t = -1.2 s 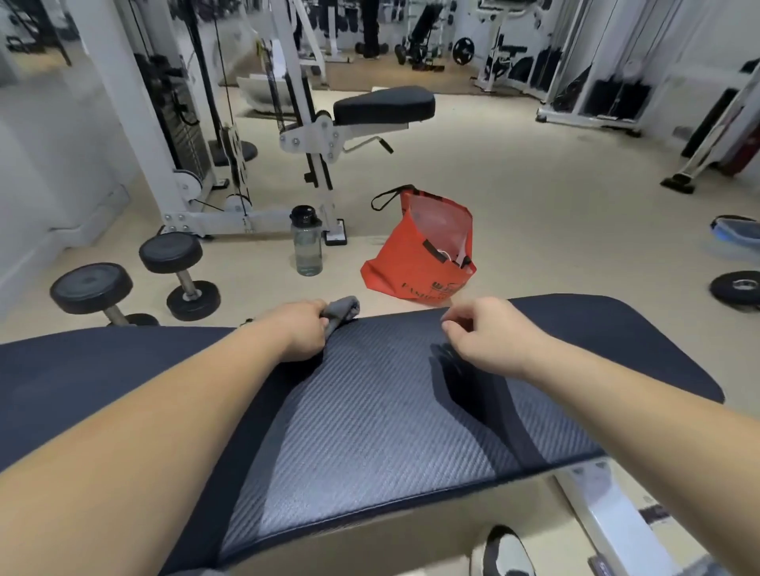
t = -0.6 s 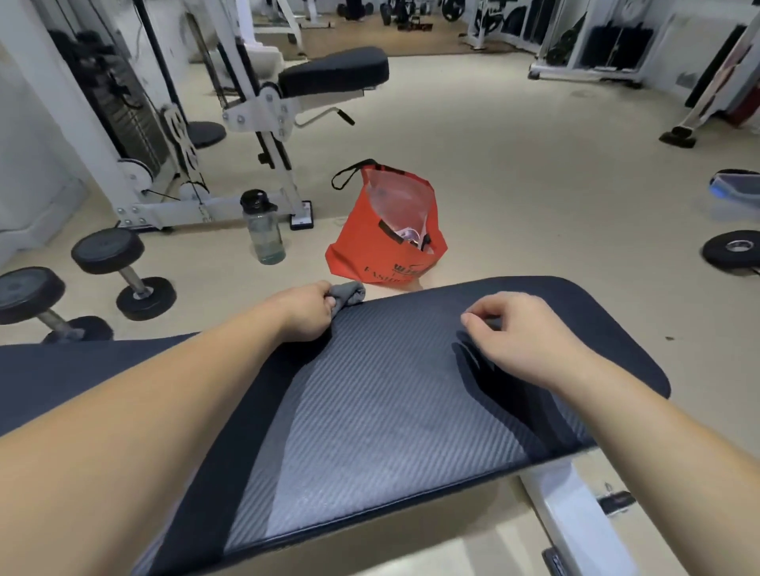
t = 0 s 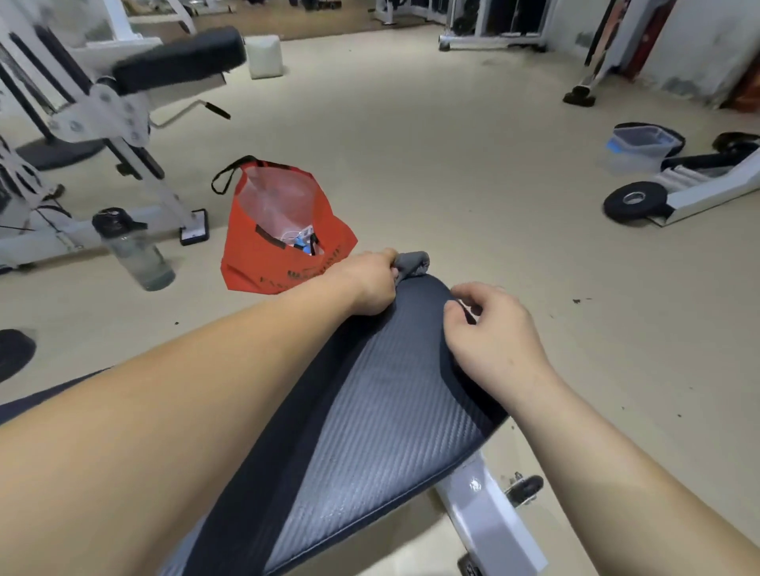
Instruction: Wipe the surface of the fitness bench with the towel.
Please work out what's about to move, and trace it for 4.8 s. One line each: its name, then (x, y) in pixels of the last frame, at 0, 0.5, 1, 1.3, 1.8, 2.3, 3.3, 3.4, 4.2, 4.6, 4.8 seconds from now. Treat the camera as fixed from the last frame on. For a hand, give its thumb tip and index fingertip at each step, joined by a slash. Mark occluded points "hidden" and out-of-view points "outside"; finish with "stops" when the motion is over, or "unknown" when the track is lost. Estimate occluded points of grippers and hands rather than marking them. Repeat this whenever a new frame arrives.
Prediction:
gray and green towel: (408, 264) (528, 361) (511, 407) (465, 413) (270, 531) outside outside outside outside outside outside
left hand: (392, 268)/(390, 265) (512, 349)/(505, 351) (456, 408)/(493, 390) (343, 492)/(373, 465) outside outside outside outside unknown
right hand: (451, 302)/(448, 292) (549, 328)/(525, 355) (524, 338)/(498, 371) (520, 383)/(533, 413) (305, 531)/(332, 555) outside unknown

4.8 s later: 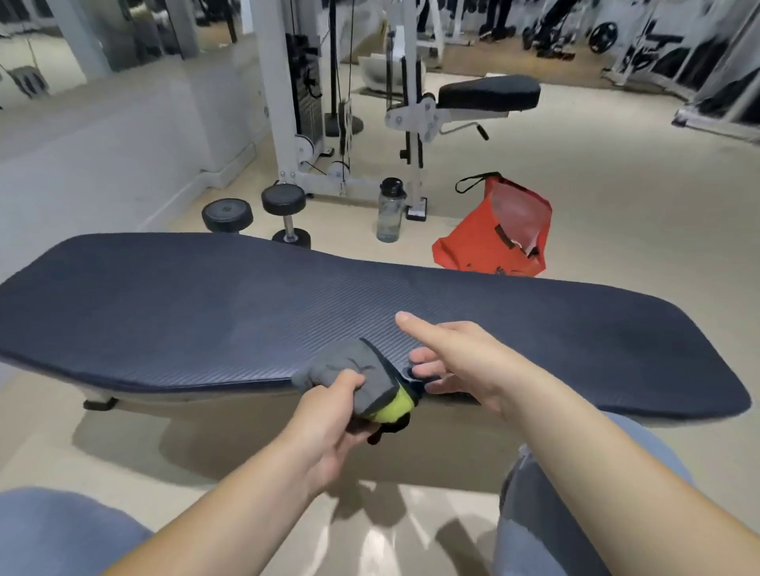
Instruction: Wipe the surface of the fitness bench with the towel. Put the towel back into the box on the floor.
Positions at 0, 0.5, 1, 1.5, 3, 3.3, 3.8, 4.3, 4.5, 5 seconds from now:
gray and green towel: (362, 379) (378, 293) (423, 272) outside hidden hidden outside outside outside outside
left hand: (362, 379)/(368, 381) (343, 321)/(367, 318) (409, 239)/(423, 268) outside unknown
right hand: (395, 315)/(409, 346) (389, 264)/(377, 267) (459, 243)/(428, 266) outside unknown

